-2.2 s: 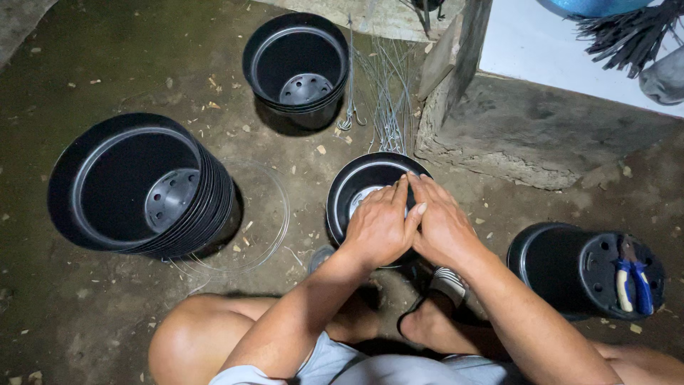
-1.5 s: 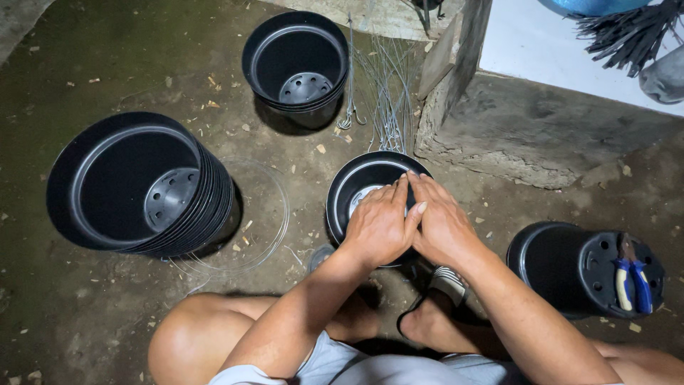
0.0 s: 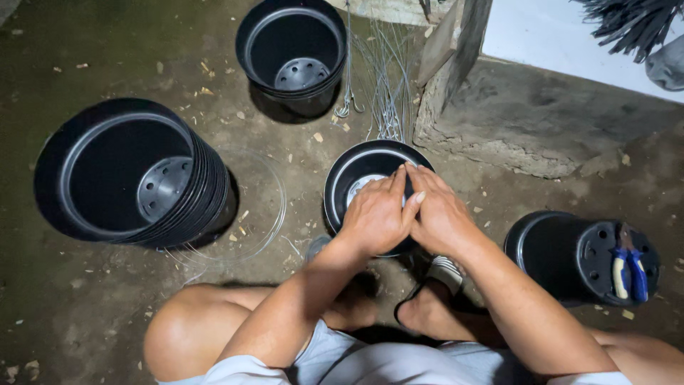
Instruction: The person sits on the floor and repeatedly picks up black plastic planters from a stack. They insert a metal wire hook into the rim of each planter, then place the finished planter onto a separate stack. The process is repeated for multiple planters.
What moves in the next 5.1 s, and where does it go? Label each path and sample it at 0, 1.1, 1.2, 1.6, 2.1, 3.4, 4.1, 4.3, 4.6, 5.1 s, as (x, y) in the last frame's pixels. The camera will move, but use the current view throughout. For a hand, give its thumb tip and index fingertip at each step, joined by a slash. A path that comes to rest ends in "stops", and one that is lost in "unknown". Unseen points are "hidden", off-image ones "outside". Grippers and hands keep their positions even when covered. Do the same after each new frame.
black plastic planter: (373, 192) (370, 171) (364, 168) (344, 170) (334, 165) (343, 166) (383, 180) (388, 183) stops
small metal punch tool: hidden (412, 212) (406, 209) (382, 209) (365, 199) (407, 199) (446, 192) (453, 192) stops
left hand: (422, 195)/(401, 165) (377, 225)/(378, 220) (378, 224)/(376, 213) (377, 214)/(367, 212) (362, 204)/(354, 200) (390, 203)/(382, 198) (333, 190)/(329, 171) (339, 201)/(336, 191) (373, 212)/(371, 201) (378, 242)/(384, 238)
right hand: (407, 205)/(409, 164) (414, 213)/(413, 212) (410, 208)/(410, 205) (382, 210)/(389, 210) (366, 198)/(369, 201) (404, 206)/(408, 197) (441, 189)/(439, 186) stops

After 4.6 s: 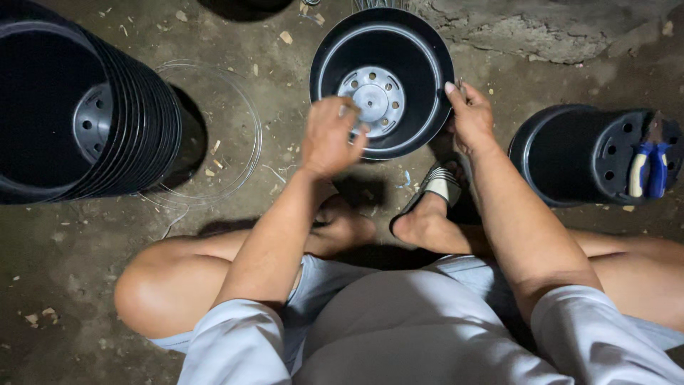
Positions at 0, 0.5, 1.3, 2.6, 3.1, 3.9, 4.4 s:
black plastic planter: (382, 84) (383, 87) (357, 98) (332, 96) (310, 107) (326, 111) (337, 115)
small metal punch tool: (462, 90) (459, 91) (449, 58) (373, 117) hidden hidden (397, 133)
left hand: (361, 132)/(357, 118) (371, 165)/(377, 159) (368, 121)/(363, 107) (353, 112)/(346, 98) (364, 117)/(363, 99) (376, 137)/(366, 124) (376, 148)/(363, 142)
right hand: (449, 87)/(446, 84) (447, 88)/(444, 86) (446, 57)/(440, 52) (368, 123)/(368, 114) (381, 127)/(387, 121) (406, 112)/(416, 110) (398, 128)/(397, 137)

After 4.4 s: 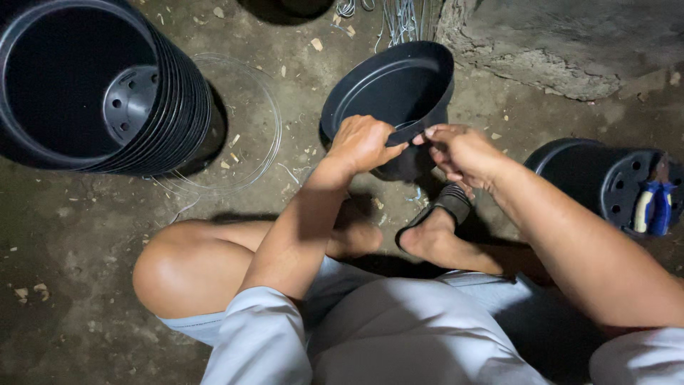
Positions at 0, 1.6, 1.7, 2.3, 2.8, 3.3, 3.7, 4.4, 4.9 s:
black plastic planter: (389, 105) outside outside outside outside outside hidden hidden hidden
black plastic planter: (78, 81) (78, 81) (78, 81) (54, 78) (65, 75) (29, 58) (266, 25) (361, 96) (358, 94)
small metal punch tool: (425, 135) (432, 187) (430, 187) (428, 188) (426, 189) (432, 188) (433, 184) (427, 128) (395, 100)
left hand: (403, 147)/(390, 141) outside outside (211, 47)/(164, 17) (161, 57)/(156, 61) (100, 20)/(99, 35) (243, 16)/outside (371, 97)/(368, 78) (374, 99)/(370, 82)
right hand: (428, 130)/(424, 139) (432, 190)/(432, 187) (432, 190)/(432, 186) (430, 192)/(429, 185) (428, 192)/(428, 187) (435, 191)/(434, 187) (435, 189)/(436, 184) (424, 136)/(423, 125) (391, 105)/(391, 97)

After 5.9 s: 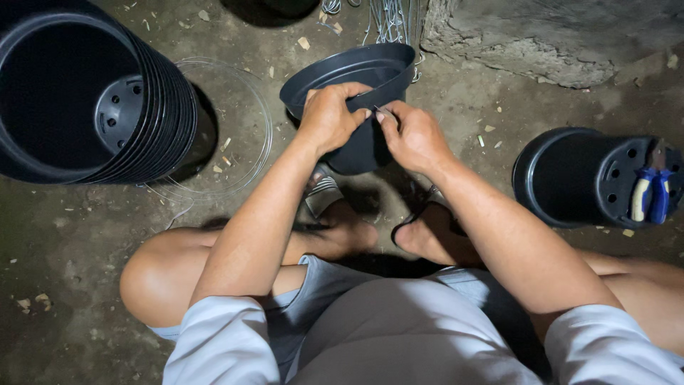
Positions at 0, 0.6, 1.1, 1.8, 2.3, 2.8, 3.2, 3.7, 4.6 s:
black plastic planter: (353, 105) (354, 101) (358, 103) (362, 105) (351, 104) (381, 110) (410, 120) (415, 120) (390, 101)
small metal punch tool: (386, 113) hidden hidden (412, 116) (451, 113) (464, 117) hidden hidden (421, 130)
left hand: (369, 114)/(370, 91) (385, 113)/(382, 93) (384, 121)/(389, 88) (391, 132)/(403, 95) (361, 102)/(354, 59) (417, 178)/(418, 149) (370, 188)/(374, 180) (391, 190)/(389, 188) (393, 122)/(387, 108)
right hand: (381, 117)/(383, 114) (396, 118)/(401, 109) (403, 112)/(414, 106) (405, 119)/(410, 124) (433, 114)/(443, 118) (441, 116)/(455, 121) (487, 126)/(483, 132) (495, 134)/(488, 133) (420, 136)/(416, 128)

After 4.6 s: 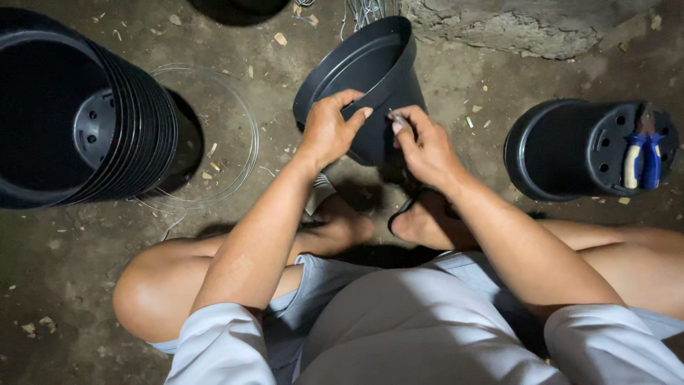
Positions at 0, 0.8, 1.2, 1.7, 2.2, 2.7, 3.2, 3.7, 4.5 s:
black plastic planter: (363, 91) (364, 87) (363, 88) (365, 84) (364, 89) (374, 92) (370, 93) (396, 107) (392, 118)
small metal punch tool: (398, 118) (392, 117) (390, 118) hidden hidden hidden hidden (480, 110) (467, 109)
left hand: (368, 113)/(362, 99) (371, 113)/(365, 99) (372, 113)/(370, 96) (379, 114)/(381, 94) (388, 125)/(390, 95) (394, 132)/(384, 113) (399, 125)/(389, 114) (423, 143)/(412, 120) (340, 123)/(336, 102)
right hand: (397, 124)/(393, 116) (388, 123)/(384, 113) (387, 124)/(384, 115) (400, 120)/(406, 110) (398, 118)/(411, 118) (414, 122)/(429, 118) (432, 124)/(427, 126) (458, 108)/(463, 107) (451, 108)/(449, 101)

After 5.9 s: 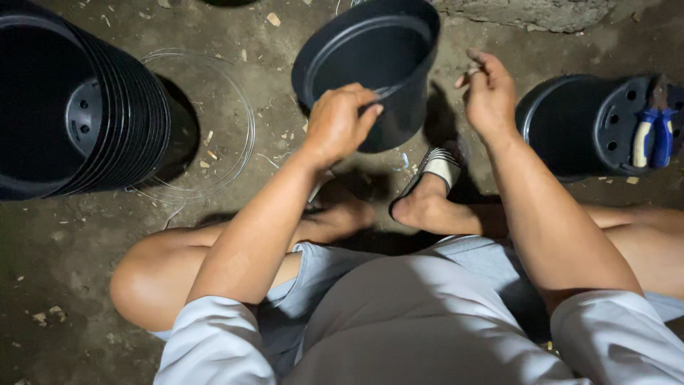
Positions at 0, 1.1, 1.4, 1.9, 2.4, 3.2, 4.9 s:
black plastic planter: (370, 75) (358, 76) (360, 78) (352, 75) (349, 82) (354, 87) outside
small metal punch tool: (472, 73) (396, 103) (395, 106) hidden hidden hidden (431, 160)
left hand: (377, 110)/(375, 100) (367, 96)/(365, 87) (372, 99)/(374, 84) (378, 104)/(372, 79) (386, 104)/(377, 87) (382, 120)/(386, 78) outside
right hand: (474, 69)/(467, 53) (386, 106)/(387, 98) (387, 110)/(388, 105) (391, 111)/(398, 98) (390, 115)/(395, 105) (401, 103)/(408, 98) (427, 161)/(429, 157)

